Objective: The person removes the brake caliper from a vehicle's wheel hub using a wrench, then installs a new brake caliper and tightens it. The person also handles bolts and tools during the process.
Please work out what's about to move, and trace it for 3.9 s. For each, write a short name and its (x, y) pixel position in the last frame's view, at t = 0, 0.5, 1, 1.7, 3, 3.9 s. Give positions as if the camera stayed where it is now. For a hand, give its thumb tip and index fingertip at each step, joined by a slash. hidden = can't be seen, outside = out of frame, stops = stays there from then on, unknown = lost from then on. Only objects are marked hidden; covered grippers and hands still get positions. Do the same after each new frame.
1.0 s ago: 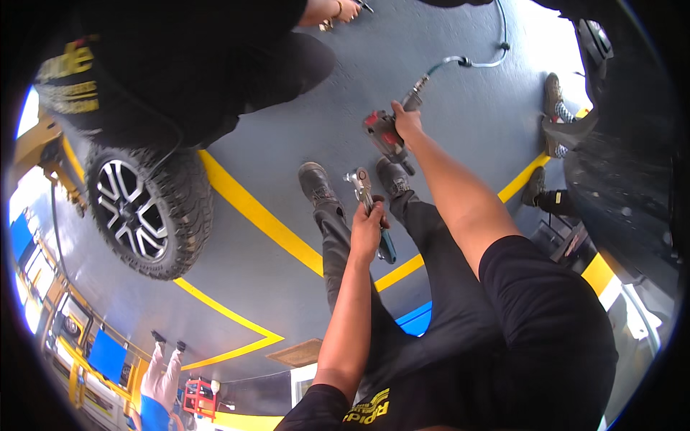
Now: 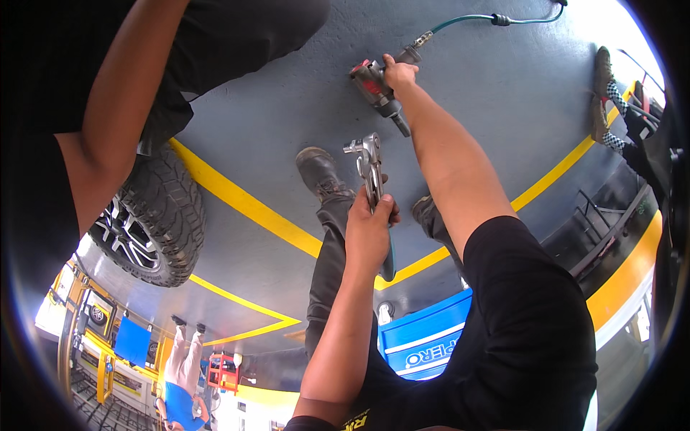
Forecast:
ratchet wrench with teal handle: (377, 205) (388, 190) (410, 138) (375, 30) (386, 25) (386, 25)
left hand: (388, 198)/(386, 184) (393, 188)/(389, 175) (416, 191)/(400, 157) (434, 200)/(430, 179) (419, 277)/(410, 278) outside/(536, 419)
right hand: (381, 55)/(410, 73) (385, 101)/(392, 106) (386, 128)/(385, 135) (380, 44)/(377, 37) (453, 236)/(458, 238) unknown

